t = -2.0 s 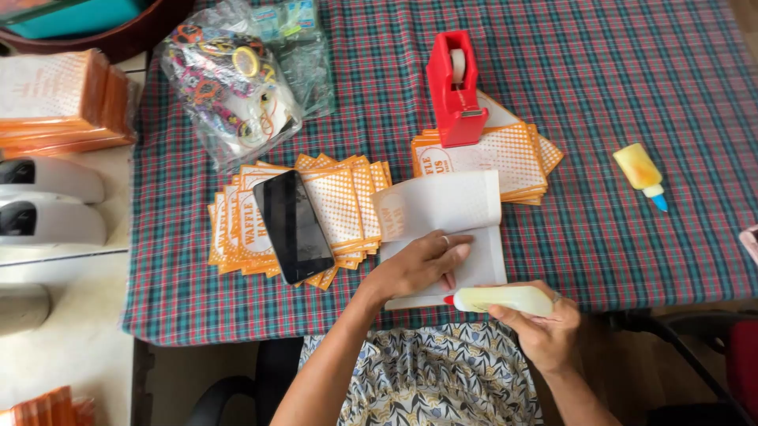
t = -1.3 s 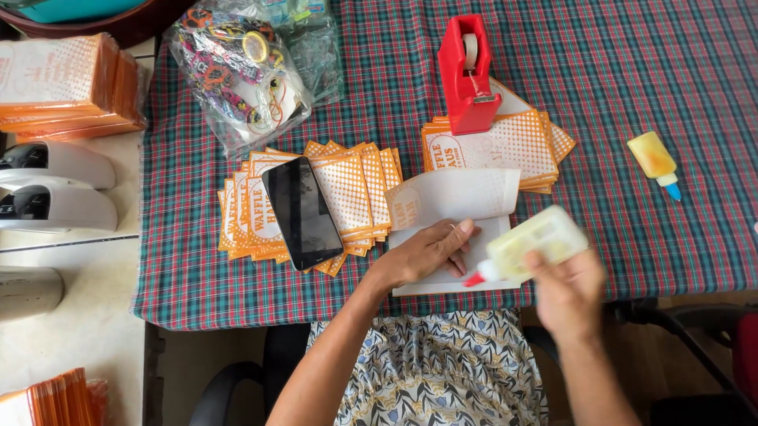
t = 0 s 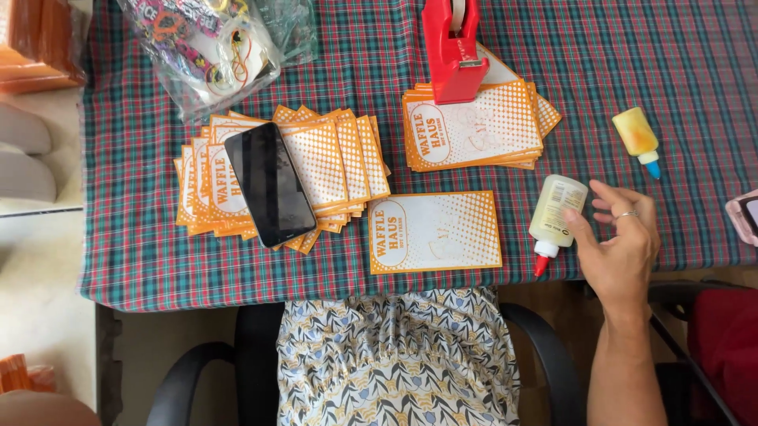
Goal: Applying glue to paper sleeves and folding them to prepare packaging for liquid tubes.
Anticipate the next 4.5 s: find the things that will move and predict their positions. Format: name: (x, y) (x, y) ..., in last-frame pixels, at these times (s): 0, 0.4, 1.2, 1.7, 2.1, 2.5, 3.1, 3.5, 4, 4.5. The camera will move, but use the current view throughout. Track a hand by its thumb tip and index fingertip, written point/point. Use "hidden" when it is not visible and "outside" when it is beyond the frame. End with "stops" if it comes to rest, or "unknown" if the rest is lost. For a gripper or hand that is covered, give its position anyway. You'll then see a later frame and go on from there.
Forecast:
black smartphone: (270, 185) (270, 185) (270, 185) (270, 185) (270, 185) (270, 185) (270, 185) (270, 185) (270, 185) (234, 178)
orange and white paper sleeve: (434, 232) (434, 232) (438, 226) (447, 224) (447, 224) (447, 225) (442, 223) (435, 228) (420, 238) (421, 202)
left hand: (139, 368)/(165, 346) (166, 145)/(171, 141) outside/(285, 378) (416, 280)/(427, 270) (399, 277)/(418, 260) (399, 277)/(418, 261) (431, 262)/(428, 262) (399, 230)/(394, 220) (331, 221)/(313, 210) (259, 197)/(188, 172)
right hand: (570, 212)/(599, 182) (577, 217)/(604, 185) (467, 266)/(472, 211) (494, 268)/(487, 257) (490, 270)/(488, 260) (492, 269)/(488, 258) (498, 268)/(486, 198) (494, 266)/(485, 200) (460, 295)/(453, 222) (510, 220)/(482, 199)

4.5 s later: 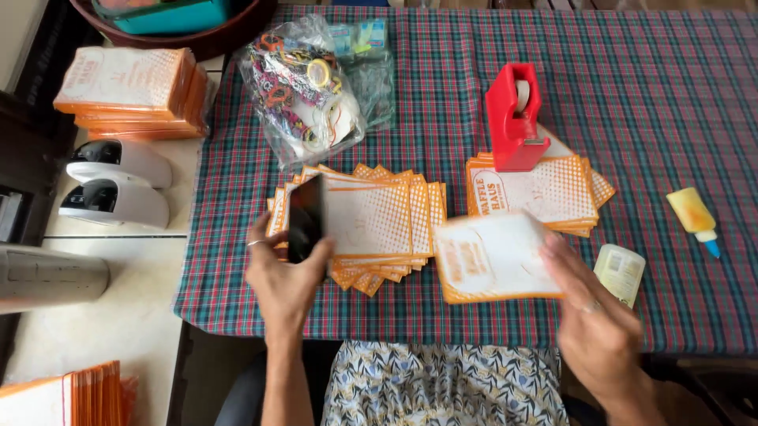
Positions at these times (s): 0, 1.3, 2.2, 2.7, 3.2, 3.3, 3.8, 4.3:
large white glue bottle with red nozzle: (618, 276) (618, 276) (666, 275) (641, 277) stops
black smartphone: (306, 218) (340, 191) (340, 204) stops
orange and white paper sleeve: (497, 257) (383, 194) stops
orange and white paper sleeve: (531, 193) (531, 193) (527, 187) (530, 190) (527, 195) (524, 196) (530, 193) (547, 200)
left hand: (328, 237)/(269, 210) (362, 224)/(323, 189) (496, 228)/(499, 220) (500, 219)/(494, 222) (508, 228)/(488, 224) (507, 224)/(491, 223) (497, 212)/(502, 216) (511, 226)/(516, 226)
right hand: (562, 279)/(536, 257) (416, 257)/(406, 229) (655, 270)/(652, 262) (626, 272)/(651, 261) outside outside outside outside

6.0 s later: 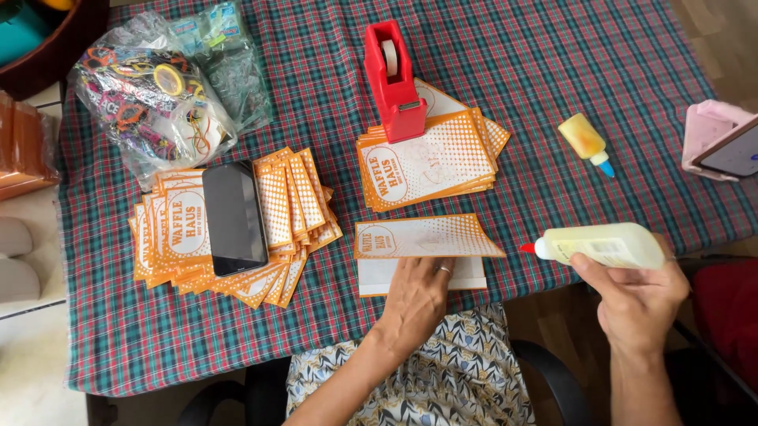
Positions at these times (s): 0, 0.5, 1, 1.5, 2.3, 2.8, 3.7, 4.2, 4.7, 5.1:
large white glue bottle with red nozzle: (596, 246) (532, 217) (532, 207) (526, 209) (518, 213) (516, 208) (522, 242) (529, 268) (450, 287) (422, 280)
orange and white paper sleeve: (424, 248) (422, 246) (420, 233) (418, 228) (408, 248) (409, 242) (405, 237) (406, 239) (404, 238) (402, 231)
left hand: (435, 275)/(457, 244) (452, 264)/(448, 219) (456, 270)/(451, 217) (457, 272)/(450, 218) (449, 277)/(437, 223) (448, 281)/(437, 225) (448, 281)/(435, 223) (441, 274)/(435, 219) (428, 230)/(427, 259) (420, 220)/(425, 254)
right hand: (581, 255)/(612, 238) (512, 231)/(540, 213) (516, 219)/(541, 205) unknown

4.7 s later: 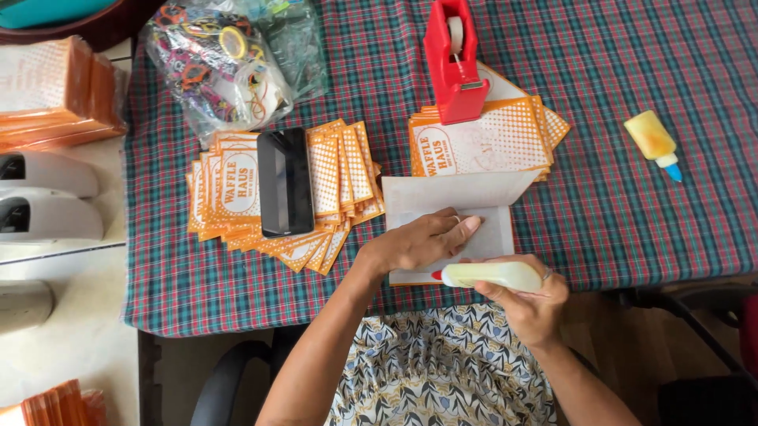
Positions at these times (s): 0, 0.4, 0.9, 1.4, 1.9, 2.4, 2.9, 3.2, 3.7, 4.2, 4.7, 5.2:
large white glue bottle with red nozzle: (491, 276) (462, 266) (588, 212) stops
black smartphone: (285, 182) (285, 182) (285, 182) (285, 182) (285, 182) (285, 182) (285, 182) (285, 182) (281, 170) (272, 179) (265, 183) (282, 187)
orange and white paper sleeve: (450, 221) (449, 214) (458, 244) (452, 244) (453, 244) (453, 245) (453, 243) (449, 242) (451, 243) (416, 161) (315, 174) (315, 174)
left hand: (476, 216)/(467, 247) (468, 206)/(465, 241) (453, 317)/(451, 321) (401, 289)/(419, 272) (398, 283)/(416, 265) (416, 295)/(415, 272) (440, 252)/(452, 215) (400, 234)/(385, 209) (336, 209)/(308, 188) (286, 208)/(231, 186) (290, 218)/(236, 196) (367, 205)/(350, 186)
right hand: (469, 282)/(482, 271) (458, 277)/(473, 255) (589, 207)/(613, 184) (508, 284)/(501, 272) (509, 283)/(501, 270) (507, 284)/(501, 227) (505, 281)/(504, 207) (507, 280)/(504, 206) (452, 313)/(455, 249) (461, 207)/(444, 187) (399, 200)/(379, 175) (499, 182)/(479, 174)

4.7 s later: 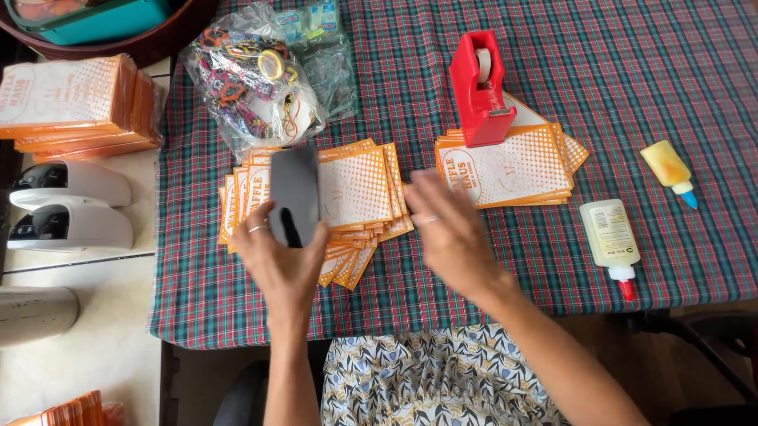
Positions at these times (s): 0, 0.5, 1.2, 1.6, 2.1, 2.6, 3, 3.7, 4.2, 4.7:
large white glue bottle with red nozzle: (610, 238) (610, 238) (610, 238) (610, 238) (610, 238) (610, 238) (610, 238) (602, 229) (685, 255) (590, 240)
black smartphone: (295, 195) (315, 198) stops
orange and white paper sleeve: (505, 166) (507, 164) (513, 161) (514, 168) (507, 202) (488, 242) (497, 243) (487, 247) (478, 253) (479, 250)
left hand: (317, 229)/(267, 207) (397, 218)/(383, 200) (439, 233)/(440, 216) (448, 235)/(450, 218) (452, 247)/(453, 232) (462, 273)/(464, 254) (473, 254)/(470, 250) (471, 268)/(484, 269) (500, 266)/(502, 232) (516, 283)/(503, 225)
right hand: (422, 215)/(405, 191) (518, 200)/(498, 192) (513, 191)/(503, 189) (518, 214)/(507, 207) (509, 232)/(501, 228) (558, 265)/(540, 247) (567, 266)/(540, 264) (597, 243)/(605, 214) (657, 266)/(679, 243) (573, 251)/(599, 233)

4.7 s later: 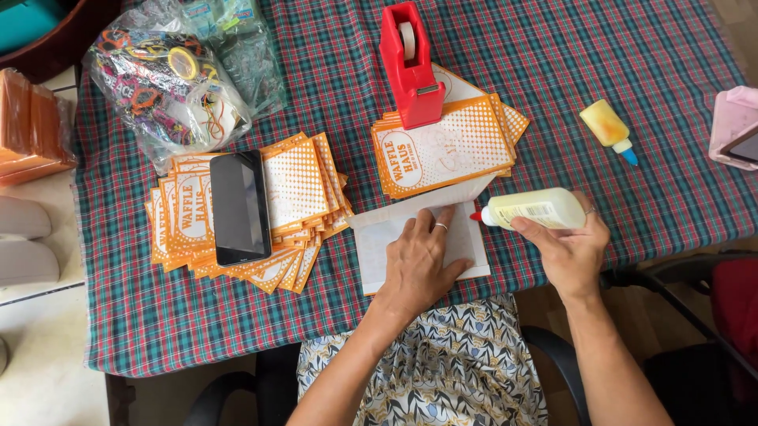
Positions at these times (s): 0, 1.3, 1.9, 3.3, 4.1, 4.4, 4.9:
large white glue bottle with red nozzle: (534, 211) hidden (533, 195) (543, 249) (433, 273) (455, 254) (542, 211)
orange and white paper sleeve: (420, 235) (415, 225) (417, 235) (413, 234) (403, 213) (410, 210) (423, 247)
left hand: (467, 263)/(448, 205) (465, 257)/(448, 201) (465, 262)/(448, 205) (468, 259)/(446, 203) (428, 208)/(438, 226) (425, 203)/(435, 229) (419, 318)/(421, 322)

